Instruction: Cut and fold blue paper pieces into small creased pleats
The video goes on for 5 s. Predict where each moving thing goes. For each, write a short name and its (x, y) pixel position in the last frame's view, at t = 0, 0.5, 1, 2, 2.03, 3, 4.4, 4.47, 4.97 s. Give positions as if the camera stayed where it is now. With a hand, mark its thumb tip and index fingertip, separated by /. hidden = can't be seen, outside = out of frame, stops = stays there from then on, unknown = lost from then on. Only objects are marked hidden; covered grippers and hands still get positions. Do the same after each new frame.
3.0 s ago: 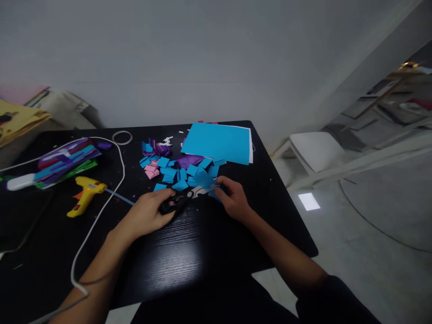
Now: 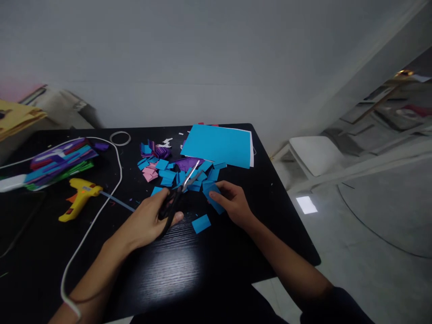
black-handled scissors: (180, 190) (189, 201) (188, 200) (189, 200) (189, 200) (179, 188) (187, 197) stops
folded blue paper strip: (213, 195) (216, 195) (215, 195) (214, 195) (214, 195) (209, 198) (209, 178) (208, 179) (207, 182)
right hand: (209, 194)/(209, 193) (214, 189)/(210, 189) (213, 189)/(209, 188) (213, 188)/(209, 188) (213, 188)/(209, 188) (210, 191)/(212, 183) (215, 186)/(216, 180) stops

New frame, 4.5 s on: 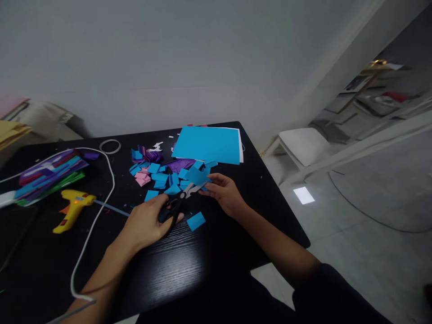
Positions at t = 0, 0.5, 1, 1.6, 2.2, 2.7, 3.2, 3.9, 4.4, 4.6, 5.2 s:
black-handled scissors: (181, 197) (183, 198) (183, 198) (181, 192) (179, 185) (185, 195) (187, 197) (187, 197) (187, 197) (181, 191) (184, 203)
folded blue paper strip: (198, 177) (198, 181) (197, 180) (203, 185) (198, 193) (205, 183) (206, 183) (206, 183) (206, 184) (207, 180) (197, 194)
right hand: (205, 184)/(207, 179) (205, 185)/(206, 180) (204, 186)/(206, 180) (204, 186)/(206, 178) (197, 192)/(199, 188) (206, 182)/(207, 176) (207, 180)/(208, 175) (207, 181)/(207, 175) (206, 180)/(208, 176) (207, 179)/(210, 175) (196, 196)/(199, 189)

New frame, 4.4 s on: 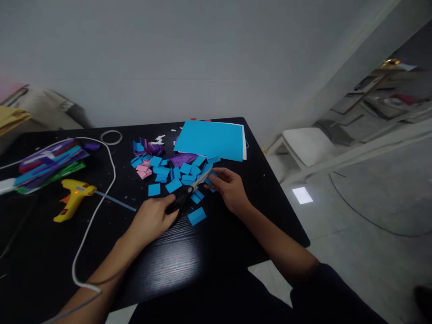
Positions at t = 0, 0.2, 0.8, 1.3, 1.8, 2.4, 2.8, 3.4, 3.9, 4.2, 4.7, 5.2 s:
yellow hot glue gun: (77, 193) (77, 193) (77, 193) (77, 193) (76, 190) (101, 174) (131, 187) (120, 186) (122, 186) (120, 188) (125, 187) (124, 188)
folded blue paper strip: (209, 179) (209, 176) (199, 190) (198, 192) (200, 194) (198, 194) (199, 193) (169, 187) (155, 177) stops
left hand: (182, 205)/(171, 213) (180, 202)/(169, 211) (180, 204)/(179, 199) (157, 188)/(159, 185) (86, 197)/(64, 200) (111, 182)/(107, 173) (142, 190)/(142, 190) (131, 186)/(135, 186) (131, 189)/(135, 189) (130, 192)/(131, 197) (134, 190)/(136, 194) (134, 191)/(133, 197)
right hand: (209, 176)/(210, 172) (210, 175)/(212, 171) (198, 191)/(201, 184) (199, 192)/(201, 188) (194, 196)/(204, 190) (193, 194)/(200, 189) (191, 197)/(200, 190) (169, 191)/(178, 185) (155, 177)/(162, 174) (155, 176)/(162, 174) (157, 176)/(162, 173) (159, 174)/(162, 171)

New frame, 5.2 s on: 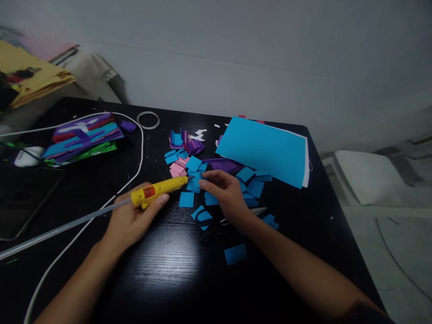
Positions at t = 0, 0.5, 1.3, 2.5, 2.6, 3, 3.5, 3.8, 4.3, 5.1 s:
yellow hot glue gun: (156, 191) (161, 195) (126, 169) (122, 184) (122, 184) (122, 184) (122, 184) (122, 184) (122, 184) (129, 169)
folded blue paper strip: (194, 183) (196, 177) (195, 182) (195, 232) (195, 237) (196, 251) (199, 250) (196, 249) (202, 230) (205, 212)
left hand: (165, 196)/(161, 199) (169, 199)/(159, 209) (139, 179)/(133, 171) (189, 231)/(186, 233) (190, 236)/(186, 239) (192, 251)/(189, 255) (195, 256)/(188, 260) (195, 257)/(185, 263) (200, 242)/(194, 246) (132, 180)/(123, 167)
right hand: (199, 182)/(201, 177) (200, 179)/(202, 174) (199, 181)/(201, 175) (188, 240)/(193, 217) (189, 246)/(192, 223) (195, 266)/(199, 234) (197, 261)/(201, 230) (199, 256)/(203, 226) (201, 236)/(206, 221) (205, 212)/(210, 208)

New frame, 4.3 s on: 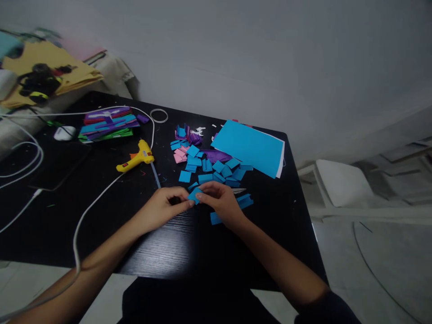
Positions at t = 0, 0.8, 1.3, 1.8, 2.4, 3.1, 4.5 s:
yellow hot glue gun: (140, 157) (143, 149) (150, 153) (154, 158) (158, 165) (159, 169) (156, 156)
folded blue paper strip: (195, 195) (199, 183) (197, 175) (191, 164) (189, 164) (189, 162) (203, 178)
left hand: (193, 202)/(189, 207) (144, 159)/(137, 150) (154, 159)/(149, 158) unknown
right hand: (195, 197)/(198, 190) (199, 182)/(203, 181) (188, 179)/(198, 173) (190, 168)/(197, 164) (187, 169)/(194, 164) (190, 165)/(194, 161) (204, 176)/(210, 172)

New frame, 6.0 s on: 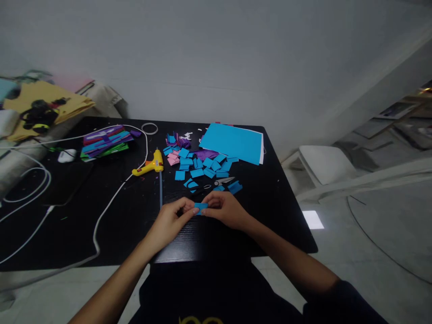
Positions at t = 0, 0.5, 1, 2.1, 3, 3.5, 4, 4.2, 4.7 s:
folded blue paper strip: (200, 209) (201, 219) stops
left hand: (198, 210)/(196, 213) (196, 221)/(201, 221) (195, 241)/(205, 227) (197, 245)/(205, 223) stops
right hand: (200, 213)/(202, 207) (208, 221)/(201, 223) (208, 246)/(203, 224) (211, 248)/(203, 223) stops

